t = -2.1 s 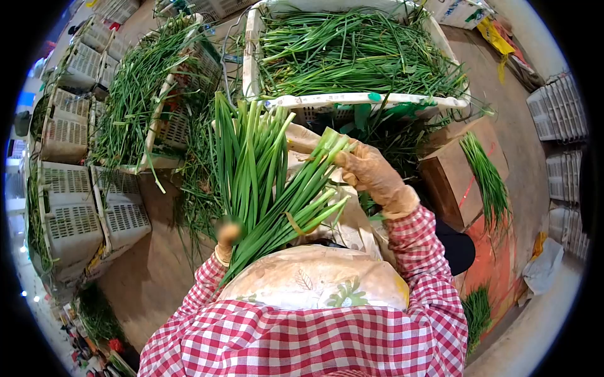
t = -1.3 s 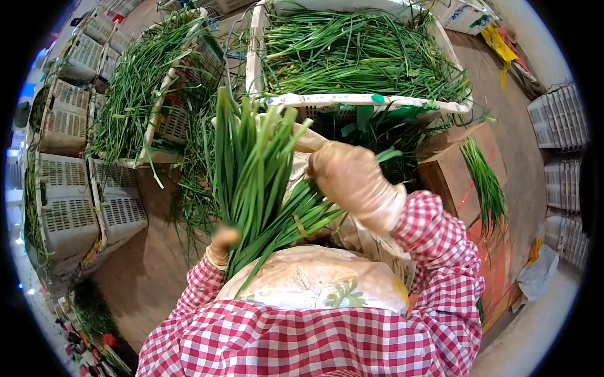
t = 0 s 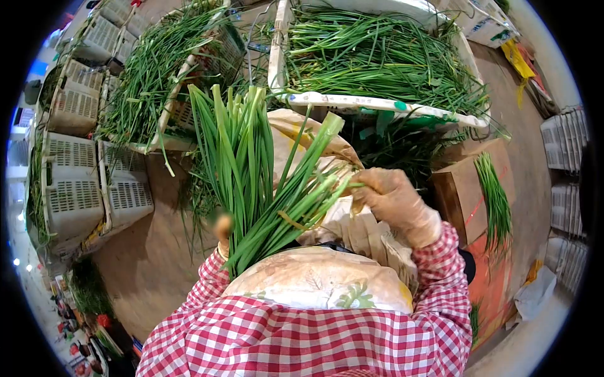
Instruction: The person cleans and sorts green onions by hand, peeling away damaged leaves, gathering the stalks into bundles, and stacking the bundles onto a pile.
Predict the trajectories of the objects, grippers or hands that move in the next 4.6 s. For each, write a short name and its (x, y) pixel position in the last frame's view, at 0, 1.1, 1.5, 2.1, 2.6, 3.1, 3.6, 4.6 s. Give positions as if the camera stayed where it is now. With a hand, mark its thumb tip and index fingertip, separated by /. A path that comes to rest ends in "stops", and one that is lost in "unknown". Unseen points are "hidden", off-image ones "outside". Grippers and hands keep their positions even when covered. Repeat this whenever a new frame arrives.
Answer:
bunch of green onions: (253, 184) (275, 179) (273, 182) (249, 175) stops
left hand: (225, 213)/(258, 197) (245, 224)/(283, 200) (245, 211)/(285, 193) (219, 202)/(258, 178) (221, 201)/(251, 181) (216, 194)/(267, 178) (215, 201)/(269, 181) (221, 201)/(270, 185)
right hand: (350, 189)/(345, 192) (380, 142)/(361, 135) (365, 141)/(362, 132) (356, 154)/(352, 148) (312, 188)/(309, 184) (449, 287)/(436, 278) (362, 187)/(342, 171) (446, 148)/(428, 154)

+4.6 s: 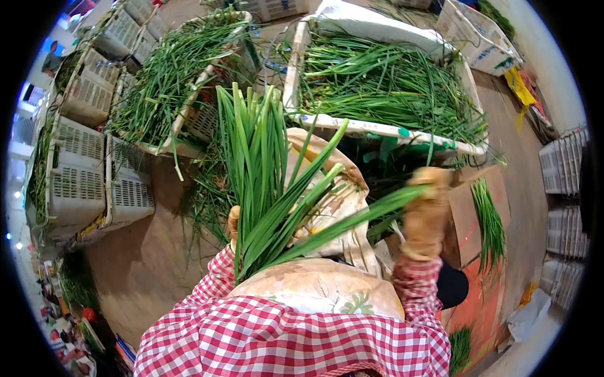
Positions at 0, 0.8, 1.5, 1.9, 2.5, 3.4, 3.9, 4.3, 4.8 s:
bunch of green onions: (264, 184) (266, 178) (278, 166) (295, 186) (303, 201) (310, 200) (305, 210) (302, 217) (305, 223)
handful of green onions: (359, 220) (395, 208) (395, 184) (455, 186) (390, 217) hidden hidden hidden hidden
left hand: (234, 207)/(281, 196) (232, 205)/(296, 209) (254, 222)/(274, 183) (281, 238)/(296, 194) (277, 236)/(293, 192) (296, 249)/(302, 196) (289, 262)/(290, 210) (285, 261)/(292, 213) (278, 261)/(290, 217)
right hand: (442, 170)/(426, 176) (484, 160)/(463, 157) (475, 135)/(462, 131) (544, 181)/(530, 170) (386, 162)/(378, 164) (392, 166)/(393, 155) (444, 141)/(453, 126) (393, 169)/(393, 172) (474, 125)/(479, 128)

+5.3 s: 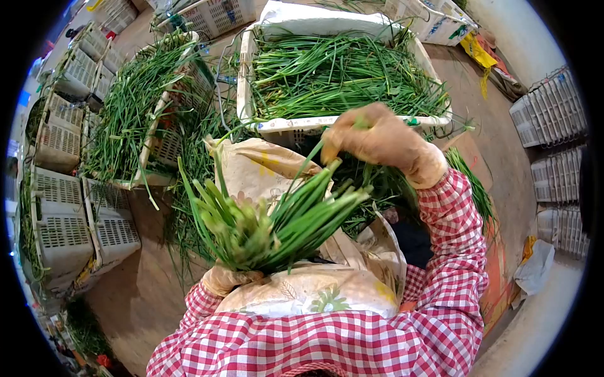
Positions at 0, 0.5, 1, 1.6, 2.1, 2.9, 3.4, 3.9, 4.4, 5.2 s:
bunch of green onions: (264, 226) (251, 216) (233, 207) (247, 212) (238, 208) (248, 213) (264, 206) (233, 188) (270, 183) (270, 188)
handful of green onions: hidden hidden hidden (358, 189) (348, 183) (349, 199) (332, 213) (309, 215) (346, 195) (363, 198)
left hand: (255, 266)/(262, 224) (249, 267)/(258, 222) (220, 255)/(244, 227) (234, 261)/(256, 228) (217, 245)/(245, 223) (231, 259)/(242, 223) (266, 258)/(256, 195) (232, 215)/(254, 184) (281, 222)/(269, 174) (269, 222)/(270, 191)
right hand: (328, 139)/(329, 148) (334, 169)/(330, 130) (416, 91)/(423, 86) (309, 173)/(296, 160) (322, 126)/(322, 130) (351, 129)/(331, 141) (314, 154)/(296, 151) (357, 154)/(344, 155) (314, 126)/(310, 115) (360, 144)/(352, 140)

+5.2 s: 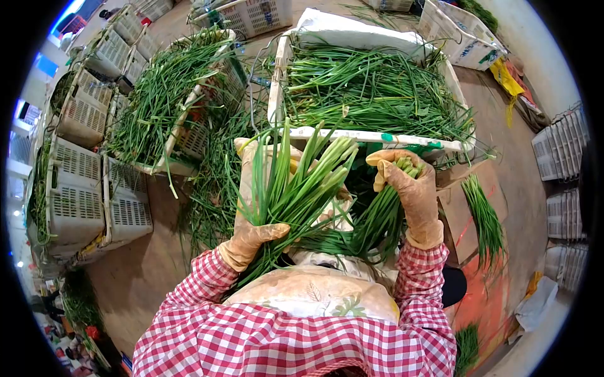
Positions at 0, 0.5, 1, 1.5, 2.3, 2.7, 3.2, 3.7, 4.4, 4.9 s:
bunch of green onions: (293, 193) (283, 193) (284, 196) (289, 195) (292, 194) (283, 192) (291, 198) (301, 201) (295, 192) (273, 198)
handful of green onions: (380, 215) (377, 217) (385, 196) (344, 213) (368, 209) (386, 206) (368, 214) (372, 219) (359, 225) (431, 222)
left hand: (287, 226)/(292, 197) (263, 213)/(291, 213) (256, 207)/(279, 198) (280, 220)/(297, 206) (281, 223)/(294, 206) (266, 214)/(286, 206) (283, 223)/(284, 200) (293, 227)/(293, 204) (285, 204)/(297, 200) (264, 217)/(265, 200)
right hand: (384, 163)/(377, 158) (372, 164)/(361, 159) (442, 142)/(440, 134) (327, 172)/(330, 164) (353, 158)/(355, 154) (403, 146)/(403, 143) (361, 164)/(353, 154) (371, 172)/(370, 151) (312, 254)/(315, 245) (513, 205)/(518, 187)

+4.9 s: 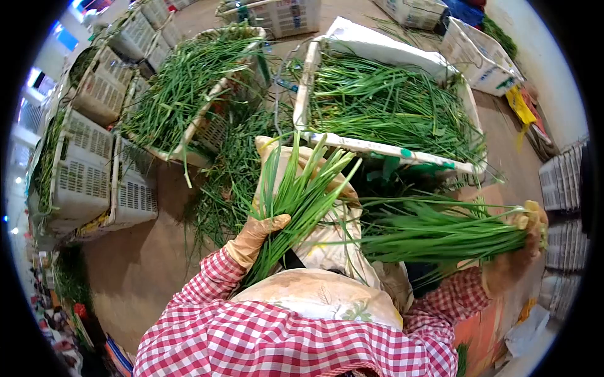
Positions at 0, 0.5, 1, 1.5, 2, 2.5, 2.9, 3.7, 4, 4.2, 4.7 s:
bunch of green onions: (295, 198) (302, 210) (275, 205) (298, 192) (307, 194) (281, 198) (247, 215) (342, 204) (380, 220) (394, 224) (415, 238)
handful of green onions: (444, 236) (408, 221) (396, 218) (377, 222) (385, 249) (405, 230) (433, 227) (390, 223) hidden hidden hidden
left hand: (286, 216)/(287, 199) (287, 238)/(294, 205) (249, 220)/(282, 220) (280, 208)/(300, 222) (287, 208)/(302, 234) (258, 214)/(281, 218) (238, 225)/(250, 225) (338, 229)/(339, 205) (356, 248)/(363, 234) (375, 258)/(381, 234) (381, 226)/(384, 224)
right hand: (519, 226)/(525, 210) (415, 172)/(414, 162) (396, 168)/(399, 163) (364, 181)/(351, 171) (369, 217)/(358, 213) (427, 190)/(416, 183) (482, 198)/(477, 190) (398, 186)/(382, 169) (406, 199)/(404, 182) (417, 203)/(414, 192) (455, 220)/(449, 185)

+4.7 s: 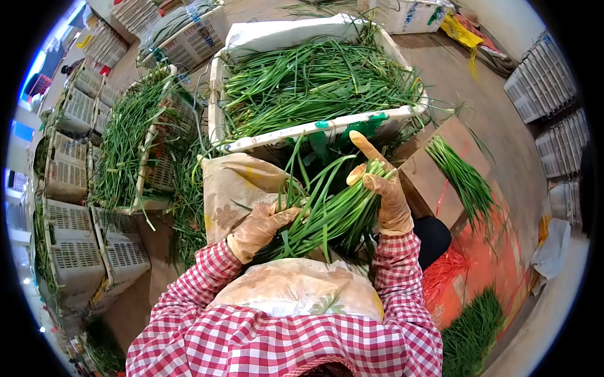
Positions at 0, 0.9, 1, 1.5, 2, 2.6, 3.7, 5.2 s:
bunch of green onions: (335, 212) (365, 193) (335, 205) (309, 230) (307, 232) (381, 160) (302, 179) (235, 217)
left hand: (295, 211)/(304, 207) (271, 139)/(285, 116) (321, 180)/(331, 68) (326, 218)/(358, 193) (327, 218)/(343, 193) (442, 249)/(438, 247) (349, 264)/(353, 260) (200, 193)/(250, 115)
right hand: (366, 177)/(356, 141) (398, 147)/(402, 135) (349, 164)/(353, 145) (307, 172)/(321, 115) (291, 204)/(299, 129) (310, 227)/(345, 161) (335, 175)/(334, 157) (261, 55)/(285, 74)

